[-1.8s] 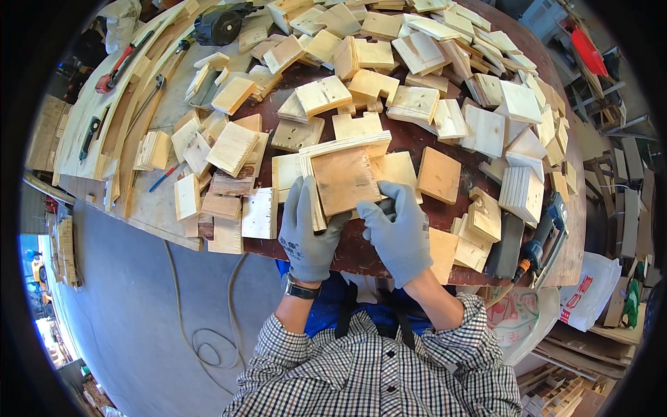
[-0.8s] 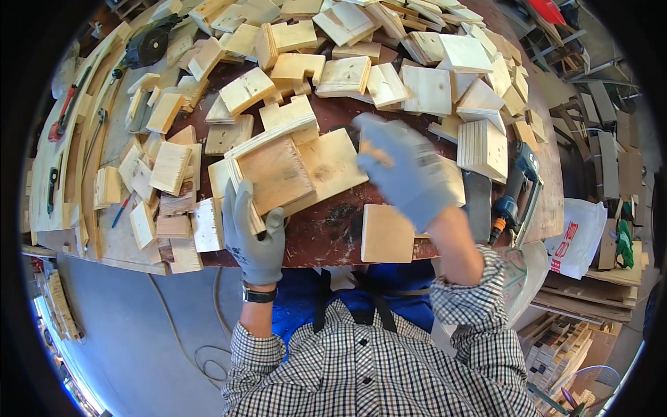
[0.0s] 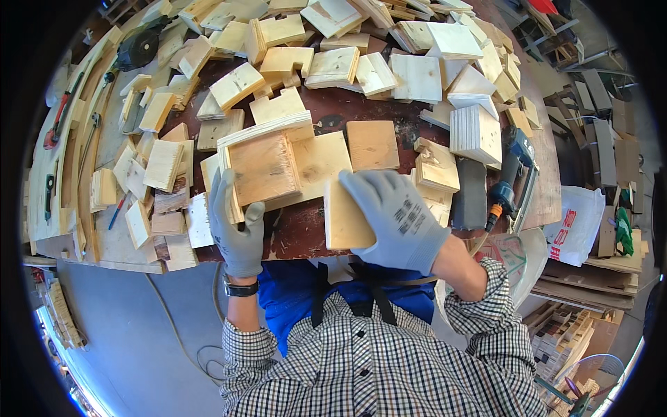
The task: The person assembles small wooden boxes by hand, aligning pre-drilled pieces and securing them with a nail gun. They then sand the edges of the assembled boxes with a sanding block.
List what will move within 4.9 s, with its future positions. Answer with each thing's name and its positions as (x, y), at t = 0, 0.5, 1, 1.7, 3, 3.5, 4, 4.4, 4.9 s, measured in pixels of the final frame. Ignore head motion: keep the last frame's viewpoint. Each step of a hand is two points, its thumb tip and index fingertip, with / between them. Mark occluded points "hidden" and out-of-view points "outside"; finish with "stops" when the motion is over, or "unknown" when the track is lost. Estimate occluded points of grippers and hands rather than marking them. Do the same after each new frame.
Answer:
reddish plywood square: (264, 169) (264, 169) (264, 169) (264, 169) (264, 169) (277, 168) (278, 168) (272, 168) (254, 157)
orange-brown square wood block: (372, 145) (372, 145) (372, 145) (372, 145) (306, 168) (377, 136) stops
pale tan square wood piece: (350, 215) (379, 220) (367, 223) (327, 186) (370, 219) stops
pine block with dark holes: (332, 67) (332, 67) (332, 67) (332, 67) (332, 67) (332, 67) (332, 67) (337, 70) (337, 105)
left hand: (262, 203)/(226, 176) (265, 204)/(227, 175) (266, 203)/(227, 173) (263, 204)/(227, 177) (260, 209)/(240, 149) (297, 203)/(276, 155) (280, 206)/(268, 153) (275, 203)/(265, 156) (247, 192)/(233, 159)
right hand: (359, 244)/(348, 177) (394, 239)/(377, 179) (378, 242)/(362, 181) (350, 204)/(325, 147) (322, 195)/(309, 129) (382, 167)/(386, 114) (344, 96)/(357, 54) (354, 95)/(353, 49) (357, 146)/(374, 80)

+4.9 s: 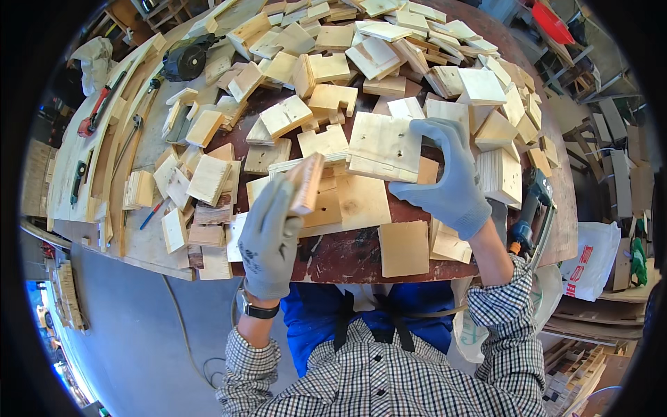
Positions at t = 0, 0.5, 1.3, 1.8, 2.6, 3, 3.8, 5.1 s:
reddish plywood square: (305, 185) (330, 279) (333, 252) stops
pine block with dark holes: (385, 147) (312, 195) (314, 197) (317, 199) (310, 194) (312, 193) (318, 187) (309, 194)
left hand: (296, 216)/(286, 183) (326, 298)/(324, 286) (338, 282)/(338, 264) (324, 238)/(274, 185) (312, 226)/(302, 197) (317, 226)/(297, 194) (320, 223)/(280, 185) (307, 229)/(296, 194)
right hand: (398, 185)/(418, 127) (336, 227)/(332, 179) (339, 217)/(341, 178) (334, 173)/(346, 192) (331, 208)/(349, 194) (350, 185)/(349, 174) (351, 186)/(352, 151) (320, 225)/(346, 192)

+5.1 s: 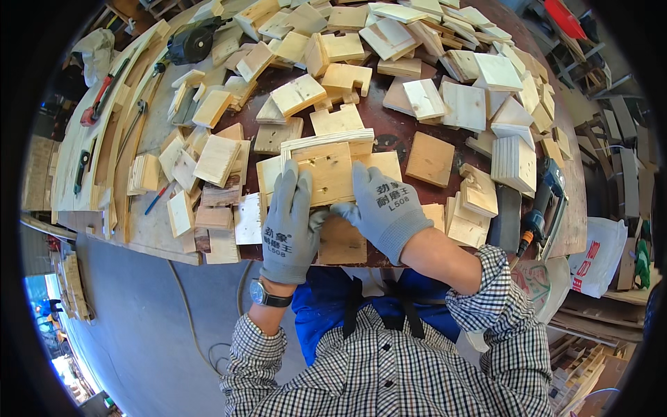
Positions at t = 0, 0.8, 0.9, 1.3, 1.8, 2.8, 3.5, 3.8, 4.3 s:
reddish plywood square: (342, 241) (342, 241) (339, 239) (325, 232) (340, 242) stops
thick layered plywood block: (514, 164) (514, 164) (514, 164) (514, 164) (513, 156) (387, 183) (468, 145) (542, 150) (528, 159)
left hand: (319, 211)/(308, 174) (344, 235)/(347, 194) (369, 260)/(377, 221) (358, 263)/(361, 242) (337, 203)/(317, 152) (337, 210)/(350, 157) (329, 205)/(322, 155) (330, 204)/(320, 154) (303, 202)/(308, 146)
right hand: (333, 206)/(359, 173) (463, 239)/(461, 208) (451, 240)/(444, 210) (460, 240)/(452, 225) (500, 167)/(529, 159) (404, 206)/(374, 162) (472, 182)/(490, 119) (523, 159)/(550, 143) (419, 190)/(415, 179)

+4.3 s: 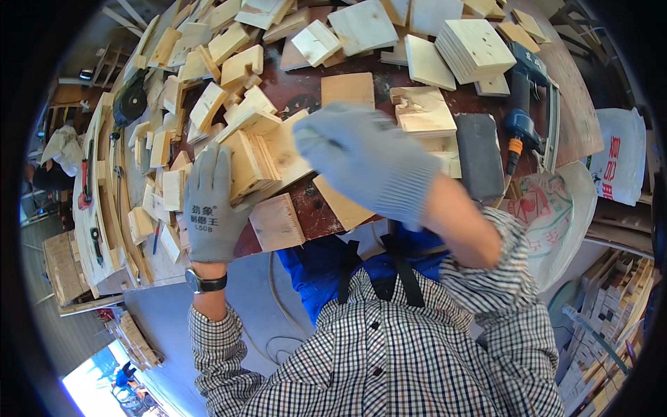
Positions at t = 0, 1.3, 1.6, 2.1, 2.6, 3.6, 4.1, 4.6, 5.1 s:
reddish plywood square: (276, 222) (276, 222) (276, 222) (276, 222) (279, 232) (373, 168) stops
pine block with dark holes: (236, 165) (230, 164) (226, 165) (234, 167) (236, 168) (286, 235) (261, 245) (263, 255) (249, 251)
thin golden plywood square: (265, 158) (269, 151) (267, 148) (265, 148) (275, 152) (287, 199) (294, 222) (299, 231) (286, 224)
left hand: (250, 194)/(224, 147) (247, 188)/(224, 151) (251, 190)/(218, 156) (262, 190)/(230, 153) (258, 186)/(227, 157) (299, 256)/(287, 230) (294, 255)/(249, 234) (302, 267)/(257, 240) (280, 270)/(255, 235)
right hand: (317, 144)/(320, 132) (281, 195)/(278, 161) (267, 197)/(273, 164) (279, 180)/(273, 162) (297, 238)/(296, 203) (392, 185)/(371, 118) (290, 226)/(298, 196) (287, 239)/(294, 215) (277, 252)/(296, 213)

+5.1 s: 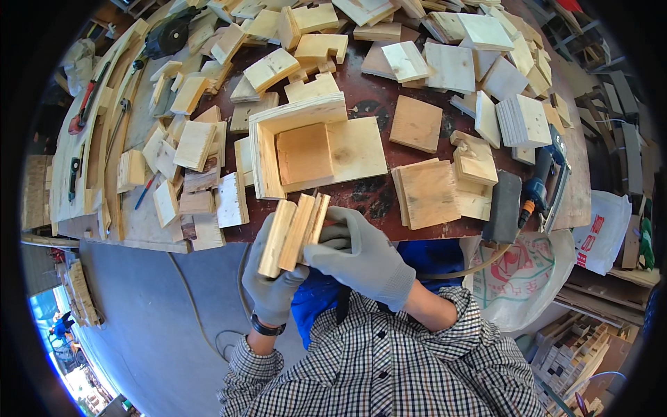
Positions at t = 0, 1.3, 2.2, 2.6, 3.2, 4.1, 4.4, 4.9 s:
pine block with dark holes: (277, 239) (327, 221) (317, 219) (317, 219) (350, 211) (353, 215) stops
thin golden plywood square: (317, 221) (295, 156) (294, 151) (295, 150) (296, 151) (303, 138) (305, 146) (300, 149)
left hand: (305, 268)/(274, 223) (332, 251)/(331, 216) (306, 187)/(297, 161) (301, 184)/(293, 158) (301, 182)/(290, 154) (284, 182)/(291, 153) (289, 181)/(289, 154) (300, 178)/(303, 151)
right hand: (311, 248)/(327, 213) (326, 160)/(349, 127) (345, 151)/(343, 126) (314, 219)/(329, 162) (341, 230)/(333, 203) (312, 158)/(325, 141) (541, 168)/(557, 159) (532, 160)/(549, 159)

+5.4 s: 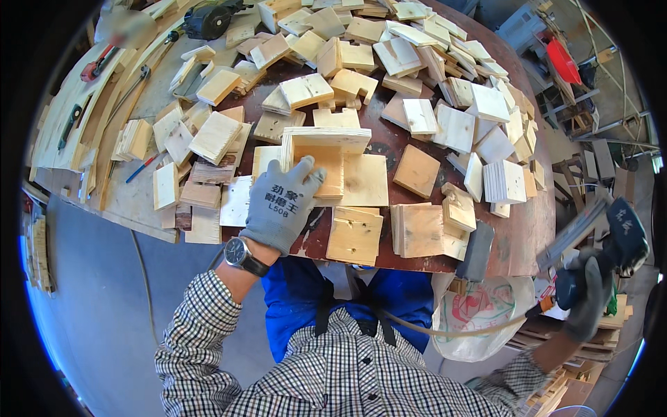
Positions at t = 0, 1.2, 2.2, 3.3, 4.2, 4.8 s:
blue pneumatic nail gun: (596, 255) (391, 137) (391, 133) (368, 156) (353, 151) (392, 123)
left hand: (307, 198)/(315, 173) (311, 199)/(317, 180) (310, 200)/(320, 177) (320, 203)/(281, 177) (315, 199)/(285, 184) (311, 222)/(283, 200)
right hand: (589, 259)/(589, 244) (385, 166)/(392, 167) (390, 165)/(384, 150) (375, 194)/(372, 176) (353, 181)/(364, 176) (387, 166)/(397, 165)

